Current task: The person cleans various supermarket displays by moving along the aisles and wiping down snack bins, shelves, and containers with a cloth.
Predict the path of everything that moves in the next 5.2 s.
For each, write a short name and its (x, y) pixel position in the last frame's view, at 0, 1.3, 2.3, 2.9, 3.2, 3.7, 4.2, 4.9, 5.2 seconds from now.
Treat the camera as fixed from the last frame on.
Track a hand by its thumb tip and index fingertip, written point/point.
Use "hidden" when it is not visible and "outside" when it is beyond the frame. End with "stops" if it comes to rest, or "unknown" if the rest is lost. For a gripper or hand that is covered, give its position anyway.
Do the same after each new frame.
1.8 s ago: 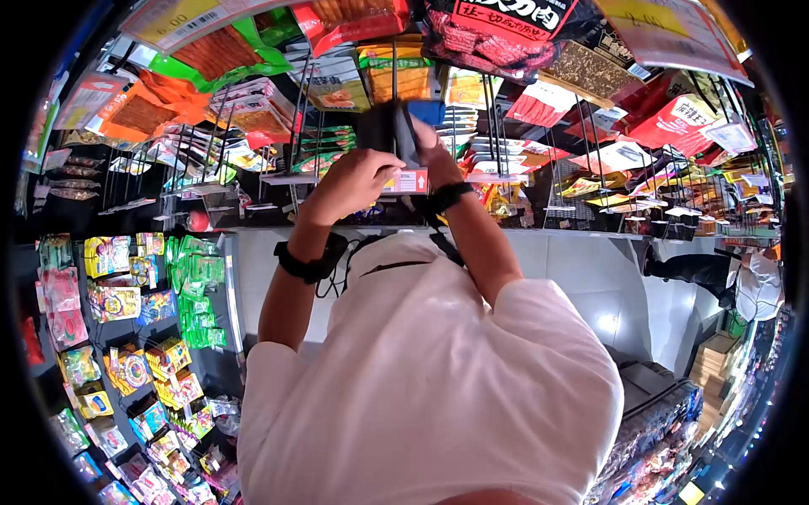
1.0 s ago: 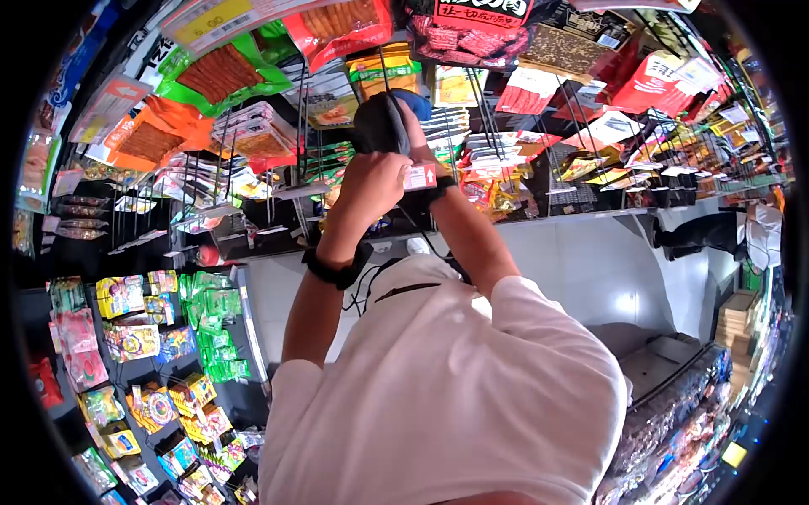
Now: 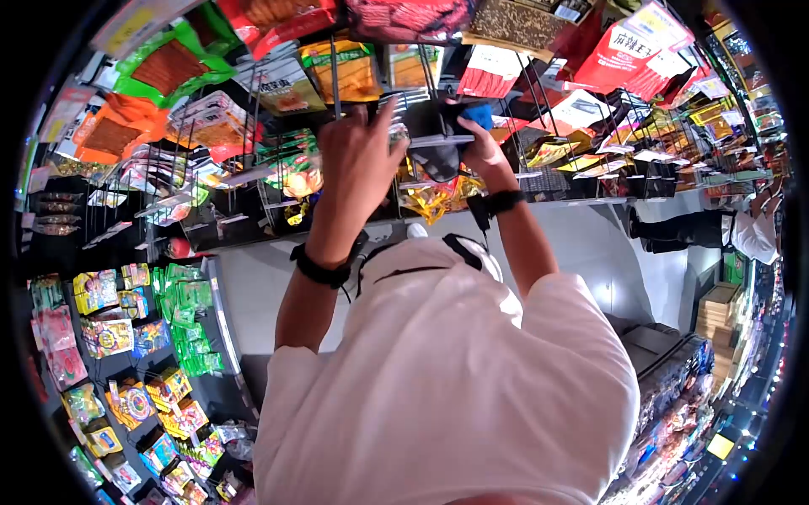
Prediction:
gray and blue cleaning cloth: (442, 134) (427, 105) (532, 128) (525, 97) (522, 100) (518, 81) (540, 128) (537, 124) (528, 146)
left hand: (401, 142)/(394, 106) (453, 144)/(452, 135) (537, 155)/(542, 130) (565, 147)/(558, 128) (564, 148)/(555, 134) (561, 153)/(547, 116) (535, 149)/(520, 113) (522, 110)/(533, 113) (501, 138)/(509, 135)
right hand: (459, 118)/(445, 105) (436, 81)/(416, 93) (561, 118)/(538, 106) (538, 78)/(523, 71) (534, 96)/(523, 92) (525, 68)/(511, 71) (547, 115)/(537, 114) (542, 124)/(536, 115) (540, 125)/(542, 129)

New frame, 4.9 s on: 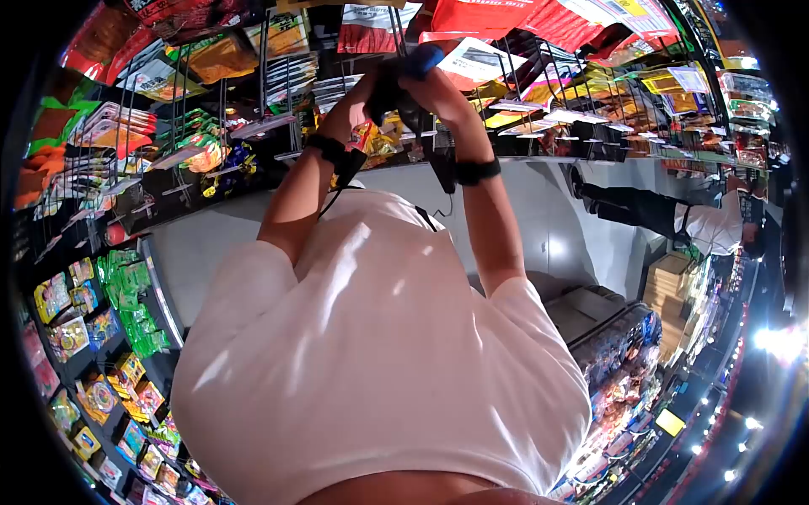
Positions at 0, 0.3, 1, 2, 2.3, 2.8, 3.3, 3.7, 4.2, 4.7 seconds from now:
gray and blue cleaning cloth: (398, 81) (387, 107) (388, 180) (442, 352) (427, 411) (448, 434) (418, 461) (413, 458) (419, 462) (419, 465)
left hand: (380, 65)/(399, 68) (357, 101)/(372, 94) (372, 186)/(376, 158) (425, 312)/(441, 307) (437, 416)/(442, 417) (458, 438)/(456, 438) outside outside outside outside
right hand: (397, 81)/(393, 71) (393, 83)/(402, 86) (409, 165)/(398, 165) (457, 376)/(451, 366) (427, 411)/(418, 406) (447, 434)/(452, 416) (415, 469)/(415, 464) (417, 464)/(407, 459) (423, 466)/(412, 467) (420, 469)/(414, 470)

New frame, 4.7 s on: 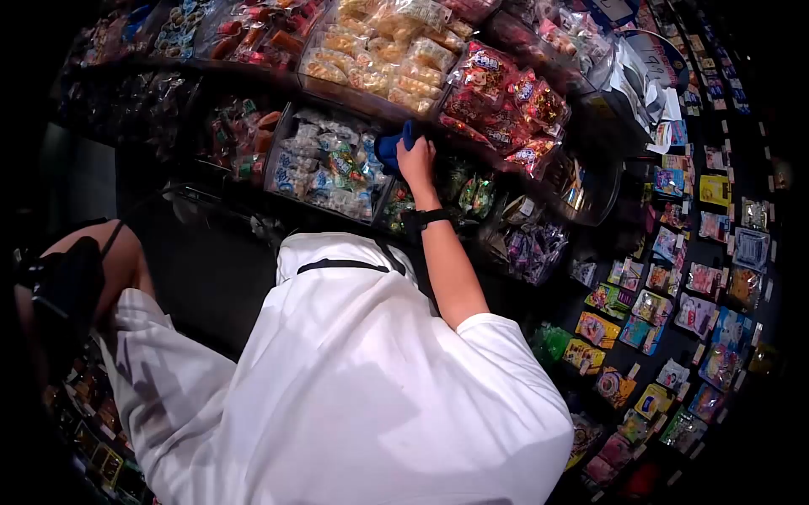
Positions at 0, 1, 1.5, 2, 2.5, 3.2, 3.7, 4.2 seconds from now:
gray and blue cleaning cloth: (394, 149) (304, 8) outside outside outside (313, 12) (578, 178) (568, 123)
right hand: (399, 142)/(413, 142) (314, 12)/outside outside outside outside (296, 30)/outside (572, 178)/(591, 171) (564, 128)/(574, 116)

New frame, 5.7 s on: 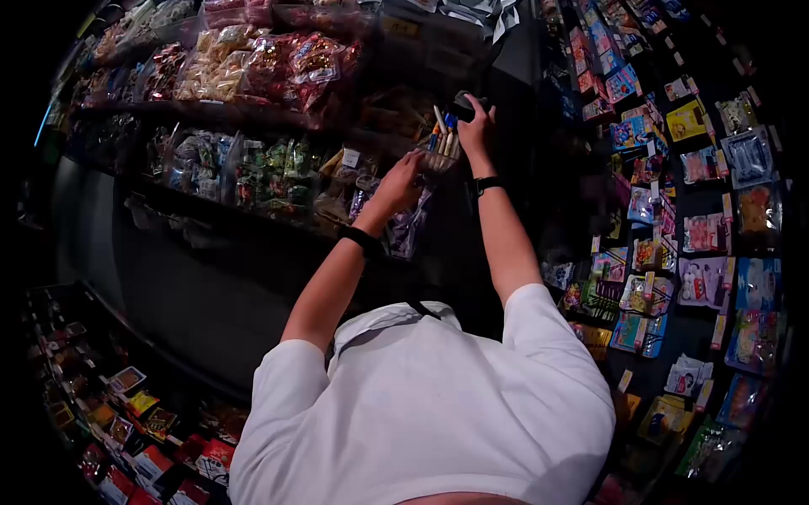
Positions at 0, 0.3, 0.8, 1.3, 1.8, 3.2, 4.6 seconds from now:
gray and blue cleaning cloth: (468, 107) (469, 89) (477, 96) (547, 23) outside outside outside
left hand: (419, 184)/(423, 151) (486, 135)/(484, 101) (502, 134)/(500, 116) (545, 63)/(550, 45) (551, 20)/(546, 1) outside outside
right hand: (462, 119)/(467, 96) (470, 99)/(468, 81) (480, 108)/(478, 83) (547, 34)/(552, 14) outside outside outside

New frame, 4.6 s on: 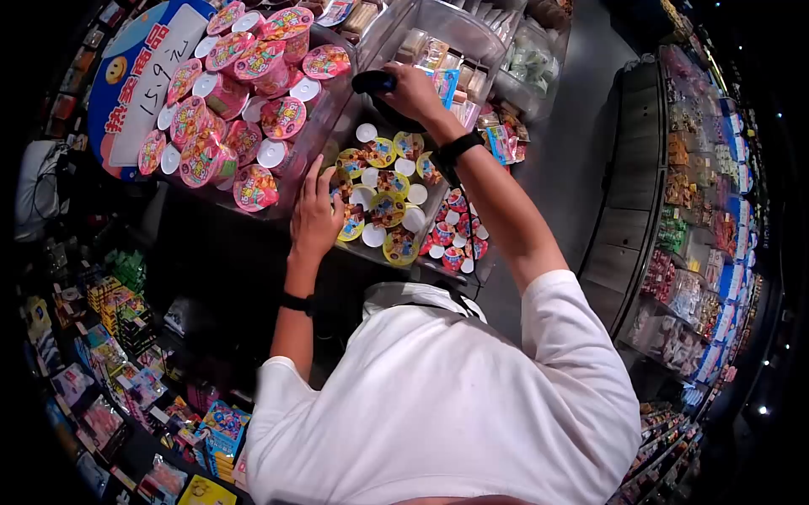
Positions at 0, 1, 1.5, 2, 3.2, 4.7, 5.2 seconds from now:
gray and blue cleaning cloth: (374, 83) (516, 166) (486, 160) (508, 177) (510, 189) (531, 246) (524, 267)
clear bin of red snack cups: (455, 236) (455, 236) (455, 236) (455, 236) (460, 233) (485, 288) (478, 299)
left hand: (336, 197)/(332, 168) (377, 259)/(371, 246) (449, 268)/(421, 268) (438, 264)/(421, 259) (454, 285)/(437, 283) (477, 336)/(462, 336) (461, 344)/(451, 341)
right hand: (379, 92)/(381, 76) (522, 159)/(521, 143) (492, 160)/(483, 145) (505, 173)/(496, 159) (514, 198)/(503, 185) (538, 254)/(531, 244) (524, 274)/(522, 260)

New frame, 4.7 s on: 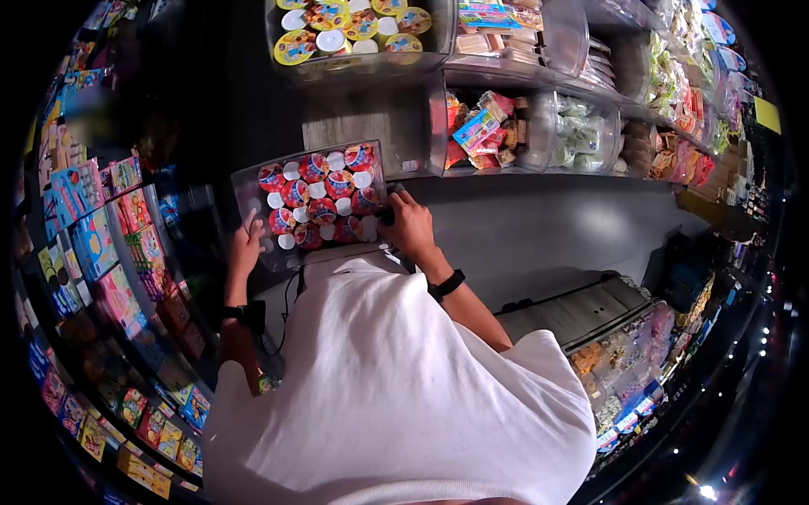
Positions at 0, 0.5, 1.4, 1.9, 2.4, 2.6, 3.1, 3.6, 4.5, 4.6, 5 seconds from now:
gray and blue cleaning cloth: (388, 208) (362, 220) (358, 111) (388, 132) (385, 135) (388, 124) (384, 122) (385, 116) (343, 134) (335, 129) (369, 124)
clear bin of red snack cups: (316, 199) (306, 203) (299, 212) (299, 203) (296, 194) (293, 193) (287, 196) (285, 199) (285, 210) stops
left hand: (258, 221)/(253, 210) (248, 220)/(247, 210) (243, 231)/(240, 221) (253, 234)/(239, 208) (253, 246)/(236, 209) (250, 244)/(232, 209) (246, 250)/(227, 215) (247, 256)/(227, 222) (250, 266)/(228, 236) stops
right hand: (384, 224)/(390, 207) (353, 225)/(367, 211) (349, 124)/(352, 109) (380, 138)/(387, 126) (381, 158)/(381, 143) (396, 138)/(389, 124) (390, 136)/(382, 118) (392, 143)/(392, 111) (337, 159)/(334, 144) (329, 150)/(332, 136) (384, 135)/(376, 125)

